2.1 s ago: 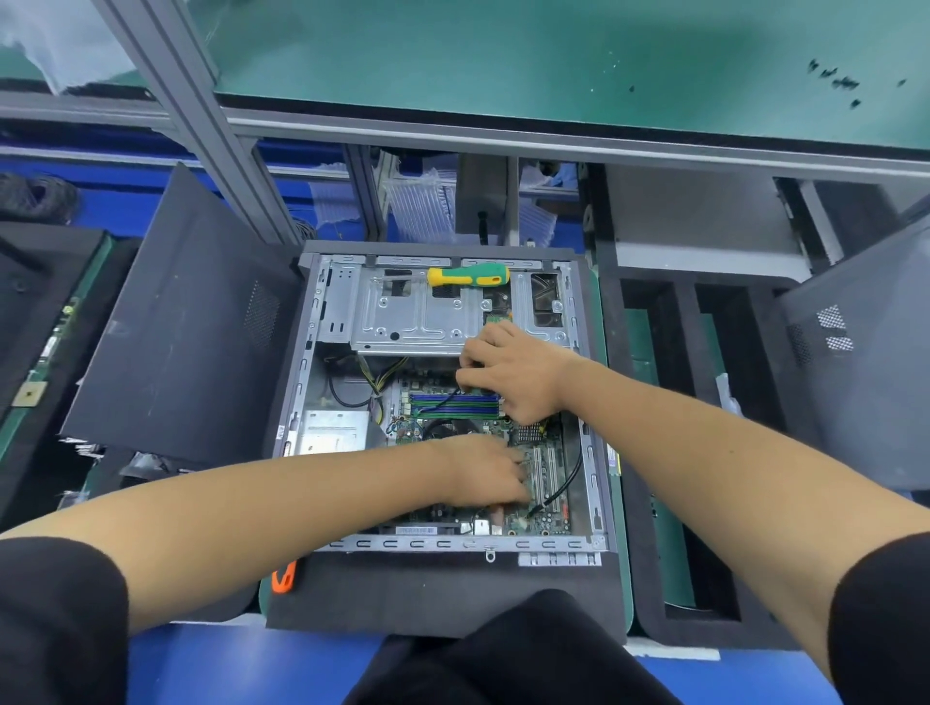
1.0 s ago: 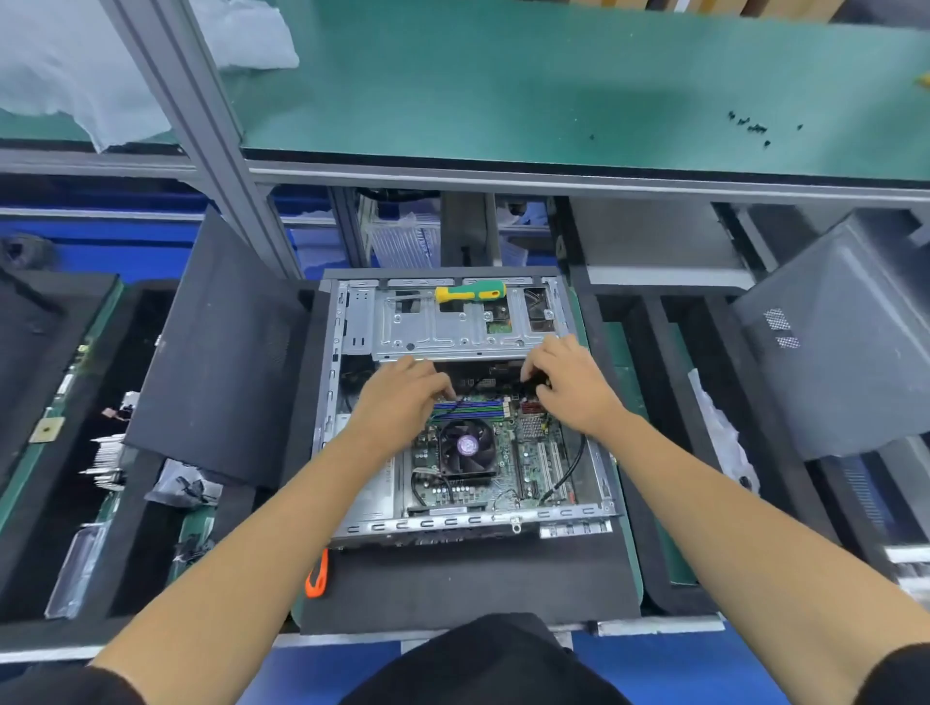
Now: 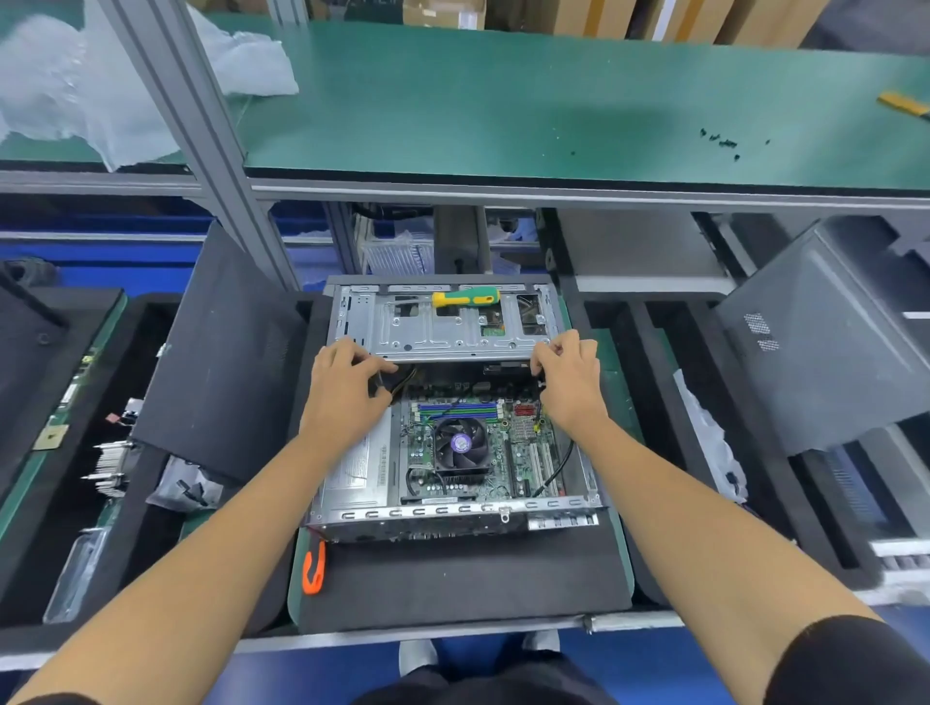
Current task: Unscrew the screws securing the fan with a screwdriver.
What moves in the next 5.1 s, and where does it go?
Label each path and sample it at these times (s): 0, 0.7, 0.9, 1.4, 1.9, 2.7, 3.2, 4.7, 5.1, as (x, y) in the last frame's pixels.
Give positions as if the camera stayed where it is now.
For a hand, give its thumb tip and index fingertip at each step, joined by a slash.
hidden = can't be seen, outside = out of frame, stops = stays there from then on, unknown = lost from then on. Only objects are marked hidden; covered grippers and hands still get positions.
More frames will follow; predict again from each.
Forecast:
green and yellow screwdriver: (461, 298) (461, 298) (461, 298) (479, 320) (503, 359) (501, 372) (497, 377) (488, 388) (487, 393)
left hand: (379, 391)/(388, 372) (449, 340)/(448, 302) (442, 316)/(443, 274) (444, 345)/(456, 328) (499, 396)/(499, 379) (504, 399)/(504, 390) (497, 401)/(507, 379) (497, 416)/(488, 413) (501, 422)/(492, 417)
right hand: (559, 389)/(539, 371) (570, 384)/(572, 367) (551, 378)/(552, 359) (532, 362)/(535, 331) (509, 345)/(517, 340) (502, 351)/(513, 348) (495, 361)/(507, 354) (483, 368)/(493, 359) (499, 382)/(487, 373)

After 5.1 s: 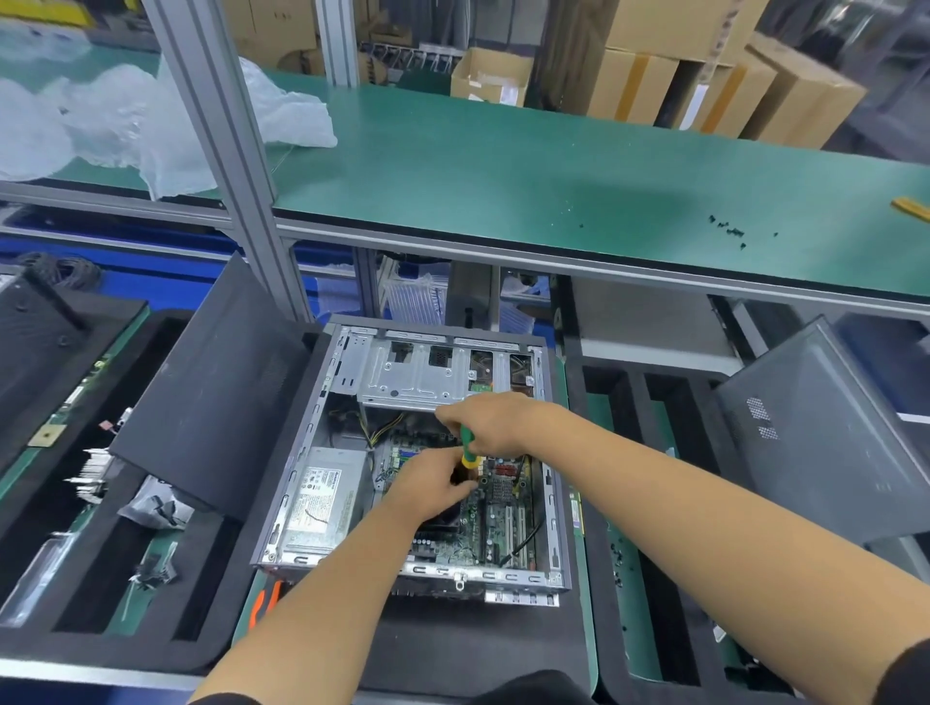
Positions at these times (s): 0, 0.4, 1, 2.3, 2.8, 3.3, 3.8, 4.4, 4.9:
right hand: (473, 441)/(463, 431) (481, 447)/(464, 440) (475, 449)/(463, 449) (461, 434)/(468, 429) (472, 461)/(457, 447) (476, 441)/(463, 441) (456, 439)/(476, 434) (487, 439)/(478, 448) (443, 434)/(458, 434)

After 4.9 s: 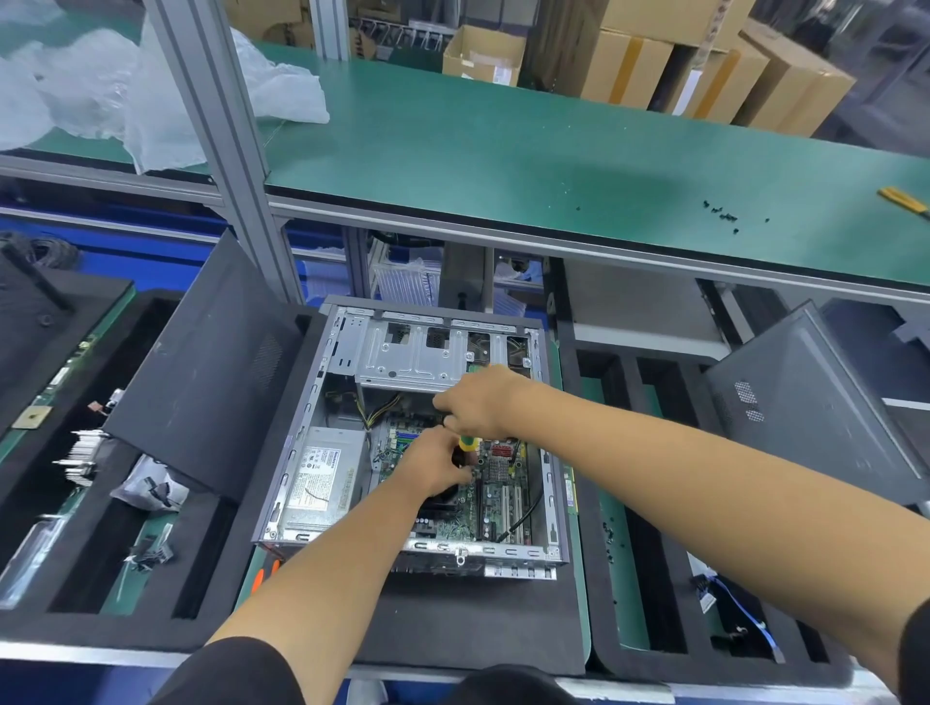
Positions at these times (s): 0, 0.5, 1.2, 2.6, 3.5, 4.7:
right hand: (443, 413)/(458, 414) (474, 438)/(459, 433) (466, 432)/(462, 450) (477, 427)/(474, 420) (490, 424)/(485, 428) (467, 411)/(487, 404)

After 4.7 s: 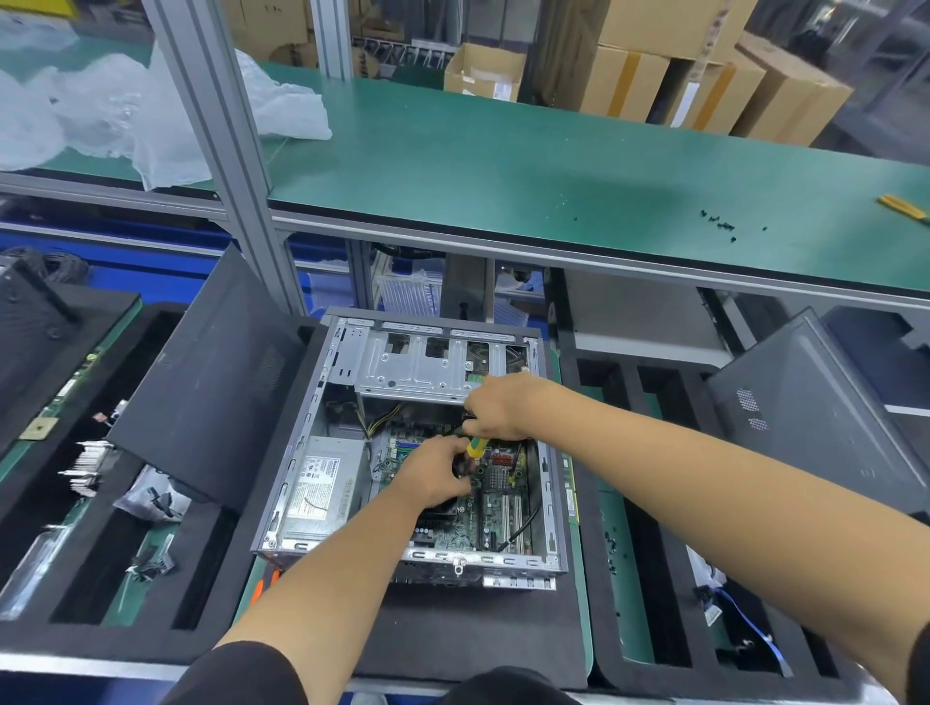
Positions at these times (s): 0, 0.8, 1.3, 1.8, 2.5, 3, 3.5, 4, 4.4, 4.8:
green and yellow screwdriver: (477, 443) (466, 452) (471, 440) (468, 439) (471, 442) (469, 455) (466, 457) (469, 461) (468, 470) (464, 476)
left hand: (468, 484)/(466, 473) (467, 484)/(467, 473) (468, 483)/(468, 473) (466, 484)/(467, 474) (467, 484)/(465, 472) (471, 497)/(471, 489) (471, 493)/(468, 489) (471, 497)/(467, 491) (473, 504)/(466, 494) (462, 509)/(445, 502)
right hand: (465, 420)/(486, 413) (454, 428)/(465, 425) (461, 429)/(451, 403) (480, 431)/(479, 439) (486, 436)/(473, 447) (472, 447)/(465, 449) (468, 447)/(466, 450) (467, 449)/(472, 436) (472, 463)/(462, 460) (458, 476)/(431, 456)

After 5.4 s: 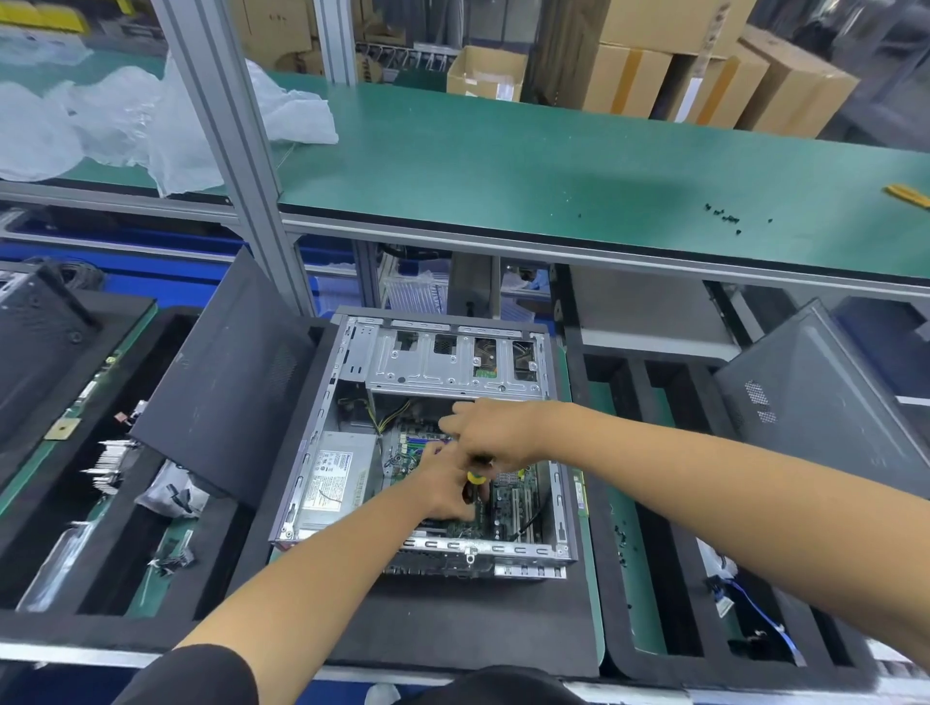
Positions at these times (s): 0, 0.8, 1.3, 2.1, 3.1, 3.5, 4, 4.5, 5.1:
left hand: (473, 510)/(479, 500) (477, 504)/(479, 501) (481, 478)/(484, 472) (490, 491)/(484, 469) (495, 496)/(477, 453) (494, 492)/(495, 457) (506, 486)/(479, 450) (481, 484)/(487, 479) (493, 492)/(486, 467)
right hand: (491, 458)/(490, 463) (481, 455)/(478, 466) (469, 465)/(461, 440) (483, 468)/(458, 468) (465, 474)/(448, 455) (477, 462)/(455, 456) (462, 466)/(443, 447) (474, 464)/(462, 465) (485, 460)/(461, 458)

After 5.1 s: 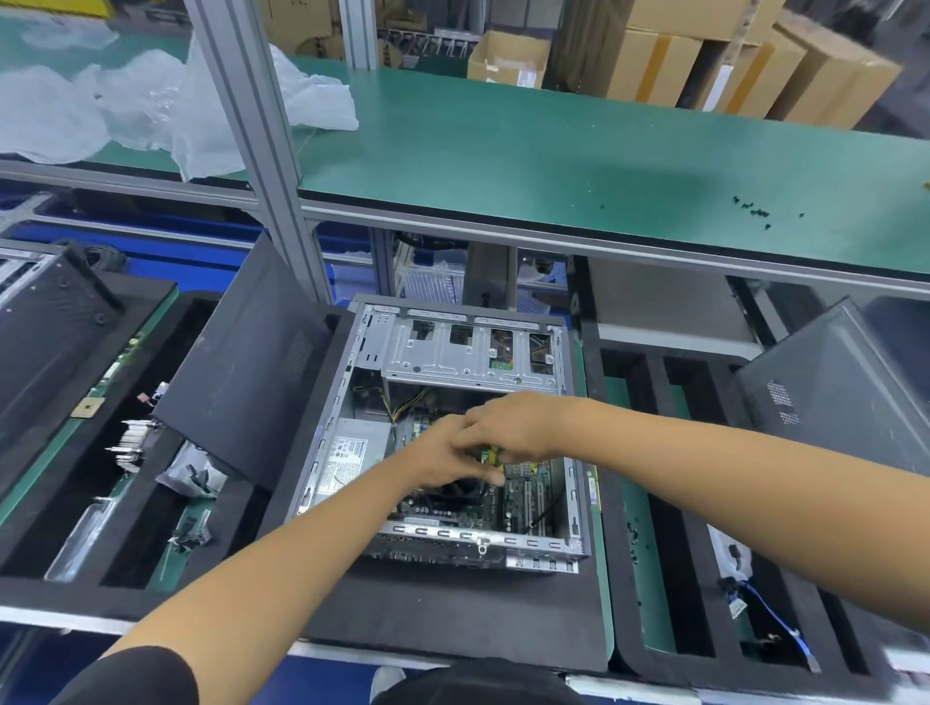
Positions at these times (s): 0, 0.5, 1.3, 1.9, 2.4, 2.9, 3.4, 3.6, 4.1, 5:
green and yellow screwdriver: (493, 456) hidden hidden (425, 387) (404, 400) (405, 399) (405, 397) (406, 400) (413, 402) (421, 414)
left hand: (506, 484)/(500, 459) (526, 483)/(494, 434) (496, 477)/(500, 459) (445, 422)/(436, 402) (429, 423)/(412, 416) (431, 423)/(411, 418) (431, 424)/(411, 416) (428, 432)/(415, 419) (436, 442)/(421, 414) (430, 441)/(429, 419)
right hand: (500, 452)/(476, 450) (471, 459)/(461, 438) (509, 439)/(501, 449) (453, 402)/(453, 363) (439, 503)/(441, 431) (441, 501)/(446, 440) (441, 501)/(446, 442) (443, 502)/(445, 443) (419, 417)/(422, 378) (426, 410)/(395, 402)

